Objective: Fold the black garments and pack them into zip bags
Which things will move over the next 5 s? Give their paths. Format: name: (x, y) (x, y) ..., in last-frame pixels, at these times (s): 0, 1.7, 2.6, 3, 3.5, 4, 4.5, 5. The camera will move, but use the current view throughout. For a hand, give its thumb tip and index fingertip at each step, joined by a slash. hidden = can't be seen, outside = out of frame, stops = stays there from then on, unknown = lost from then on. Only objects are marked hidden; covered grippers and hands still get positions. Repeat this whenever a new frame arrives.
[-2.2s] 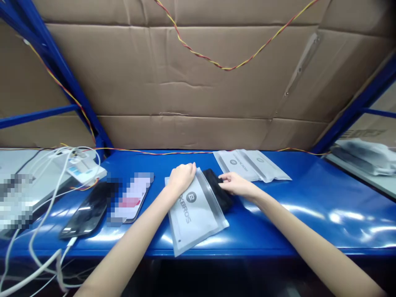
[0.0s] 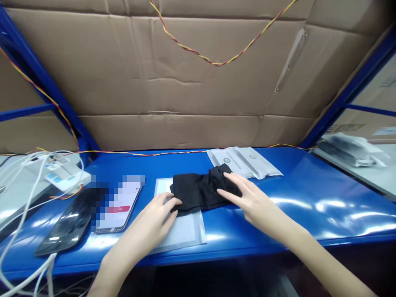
black garment: (202, 190) (187, 229) (190, 216) stops
frosted zip bag with logo: (260, 163) (260, 163) (218, 160) (197, 159) (177, 164) (204, 160) (198, 166) (196, 172)
black garment: hidden hidden hidden hidden hidden (203, 162) (200, 168) (202, 182)
left hand: (175, 212)/(183, 203) (179, 186)/(176, 175) (228, 203)/(215, 179) (176, 159)/(172, 167) (213, 173)/(210, 171) (174, 151)/(174, 155) (180, 165)/(179, 168) (188, 176)/(184, 183)
right hand: (247, 198)/(222, 188) (242, 173)/(233, 172) unknown

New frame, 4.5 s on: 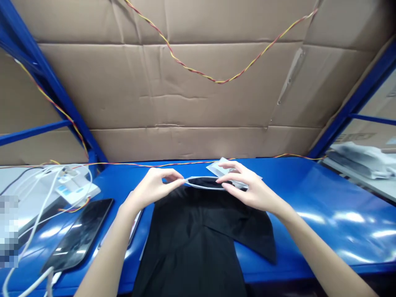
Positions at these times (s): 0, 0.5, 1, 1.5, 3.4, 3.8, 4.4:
frosted zip bag with logo: (204, 181) (202, 186) (191, 178) (189, 167) hidden hidden (195, 175)
black garment: (206, 182) (208, 195) (198, 195) (195, 205) (211, 193) hidden (209, 249)
frosted zip bag with logo: (222, 167) (222, 167) (222, 167) (222, 167) (222, 167) (226, 170) (230, 172)
left hand: (187, 180)/(185, 182) (194, 191)/(191, 197) (175, 178)/(178, 175) (166, 169)/(169, 166) (129, 162)/(133, 157) (118, 145)/(124, 139) (208, 213)/(210, 203)
right hand: (227, 184)/(219, 184) (217, 194)/(215, 188) (223, 193)/(207, 187) (215, 210)/(202, 208) (287, 150)/(291, 162) (309, 156)/(313, 175) (235, 185)/(234, 174)

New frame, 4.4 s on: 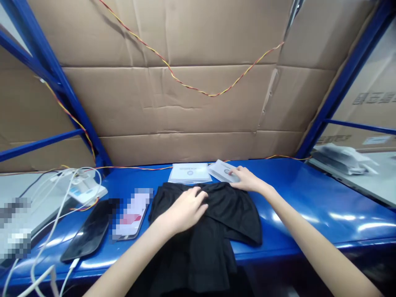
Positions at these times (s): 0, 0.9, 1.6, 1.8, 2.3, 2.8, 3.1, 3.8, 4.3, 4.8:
black garment: (204, 224) (201, 214) stops
frosted zip bag with logo: (224, 172) (225, 165) (202, 168) (197, 169) (188, 176) (205, 169) (198, 172) (196, 172) (181, 172) (187, 163)
black garment: hidden hidden hidden hidden hidden (206, 170) (202, 172) (205, 174) (194, 196) (196, 190)
left hand: (205, 205)/(207, 198) (228, 204)/(229, 198) (185, 168)/(188, 168) (187, 170)/(185, 163) (205, 181)/(205, 184) (182, 167)/(182, 167) (187, 170)/(188, 169) (188, 171)/(191, 171) (171, 163)/(173, 163) (170, 166)/(171, 166)
right hand: (229, 183)/(228, 174) (233, 170)/(226, 166) (223, 171)/(226, 173) (220, 174)/(218, 175) (218, 186)/(212, 188) (230, 165)/(229, 169) (216, 177)/(210, 176) (219, 176)/(210, 172) (207, 195)/(202, 195) (204, 198)/(197, 196)

